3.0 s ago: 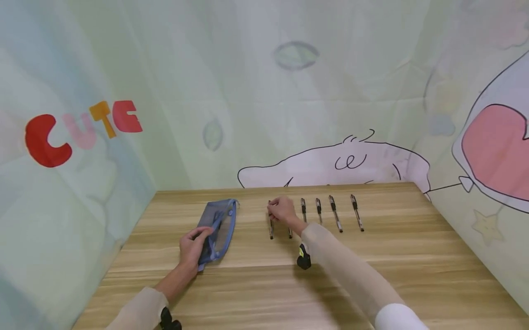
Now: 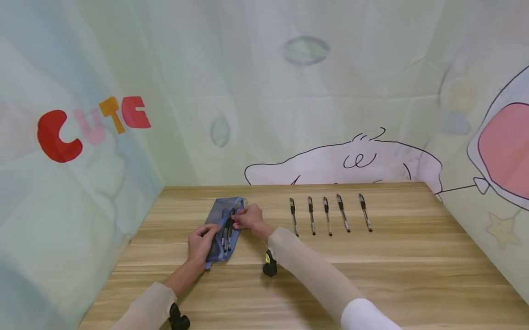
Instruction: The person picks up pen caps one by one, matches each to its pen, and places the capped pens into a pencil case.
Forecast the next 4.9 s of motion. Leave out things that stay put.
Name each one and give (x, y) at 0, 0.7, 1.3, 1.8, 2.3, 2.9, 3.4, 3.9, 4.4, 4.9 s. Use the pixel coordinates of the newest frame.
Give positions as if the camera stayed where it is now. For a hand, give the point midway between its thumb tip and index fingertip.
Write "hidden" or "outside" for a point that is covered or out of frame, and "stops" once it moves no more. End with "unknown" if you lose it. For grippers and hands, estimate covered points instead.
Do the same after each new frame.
black capped pen: (293, 217) (293, 217) (293, 217) (293, 217) (293, 217) (293, 217) (293, 217) (298, 221) (297, 219) (282, 220)
right hand: (224, 216) (224, 235) (215, 237) (226, 230) (258, 214) (272, 211) (280, 207) (282, 206) (280, 209) (267, 202)

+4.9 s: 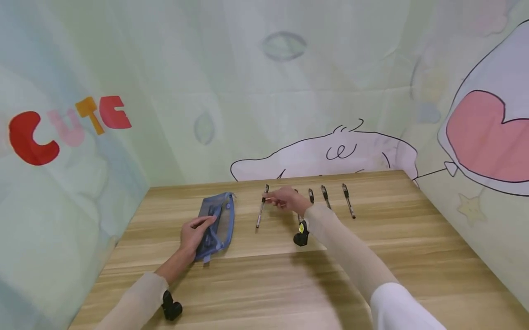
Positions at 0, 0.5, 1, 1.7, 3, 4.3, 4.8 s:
black capped pen: (262, 206) (241, 213) (231, 219) (221, 222) hidden hidden hidden
black capped pen: (298, 214) (298, 214) (298, 214) (298, 214) (298, 214) (290, 203) (274, 201)
right hand: (254, 197) (234, 203) (223, 211) (215, 218) (292, 191) (280, 201) (272, 198)

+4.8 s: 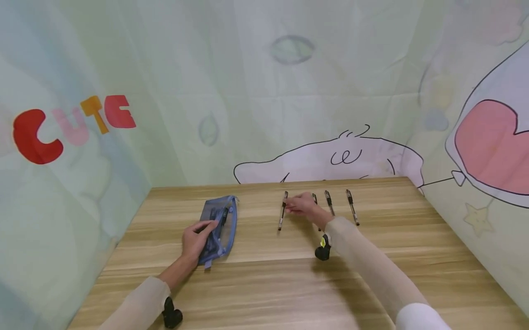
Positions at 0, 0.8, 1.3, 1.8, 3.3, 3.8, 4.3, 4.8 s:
black capped pen: (283, 211) (230, 223) (224, 226) (223, 225) hidden hidden hidden hidden
black capped pen: (317, 204) (317, 204) (317, 204) (317, 204) (317, 204) (318, 206) (317, 207) (303, 204)
right hand: (275, 201) (224, 213) (217, 219) (214, 220) (306, 196) (304, 200) (302, 202) (288, 196)

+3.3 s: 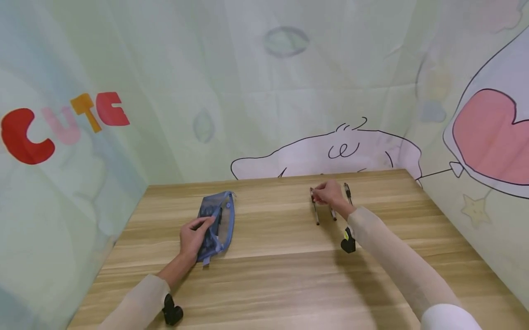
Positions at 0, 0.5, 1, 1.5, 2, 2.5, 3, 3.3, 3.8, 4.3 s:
black capped pen: (315, 206) (311, 204) (311, 204) (295, 202) (268, 202) (244, 202) (228, 214) (224, 219) hidden hidden
right hand: (303, 191) (302, 195) (299, 197) (285, 192) (261, 194) (238, 193) (222, 207) (216, 216) (221, 218) (258, 204)

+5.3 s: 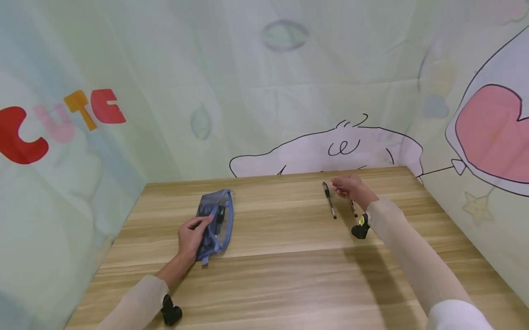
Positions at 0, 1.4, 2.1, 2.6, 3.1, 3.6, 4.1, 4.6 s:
black capped pen: (330, 200) (327, 198) (310, 197) (277, 201) (248, 205) (226, 213) (223, 222) (222, 223)
right hand: (319, 181) (309, 189) (301, 187) (269, 191) (241, 195) (222, 199) (216, 210) (217, 212)

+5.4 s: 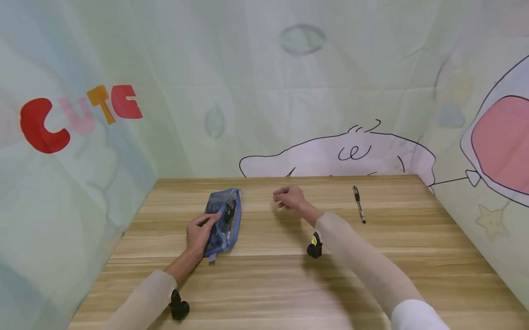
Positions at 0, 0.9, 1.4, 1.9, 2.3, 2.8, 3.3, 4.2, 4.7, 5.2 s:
black capped pen: (360, 204) (360, 204) (360, 204) (359, 205) (359, 204) (360, 207) (367, 203) (321, 203) (269, 212) (239, 220)
right hand: (265, 195) (320, 182) (342, 183) (344, 191) (344, 192) (343, 194) (343, 191) (313, 189) (268, 197) (237, 205)

